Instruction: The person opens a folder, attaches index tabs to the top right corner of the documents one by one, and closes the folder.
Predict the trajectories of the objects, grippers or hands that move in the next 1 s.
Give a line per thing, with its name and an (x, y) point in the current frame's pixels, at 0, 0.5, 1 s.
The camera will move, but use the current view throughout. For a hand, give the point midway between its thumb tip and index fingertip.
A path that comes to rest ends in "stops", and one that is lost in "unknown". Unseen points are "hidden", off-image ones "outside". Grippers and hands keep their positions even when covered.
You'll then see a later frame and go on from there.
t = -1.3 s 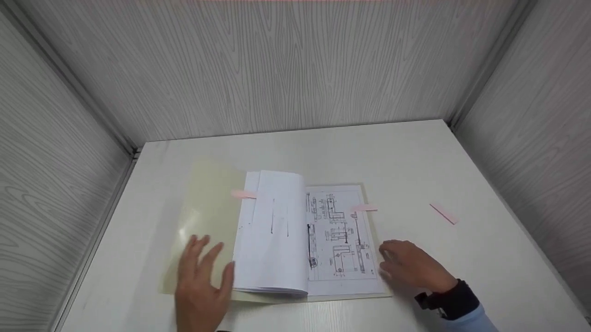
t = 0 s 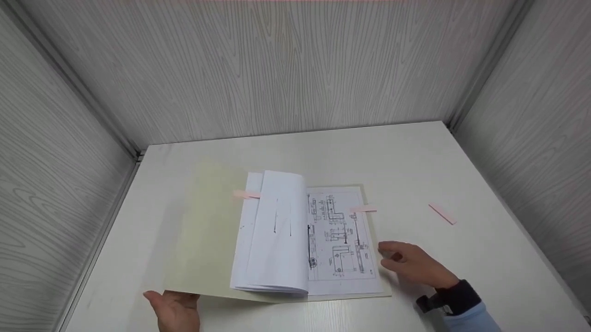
pale green folder with documents: (277, 238) (294, 235) (323, 237)
left hand: (174, 272) (209, 262) (253, 250)

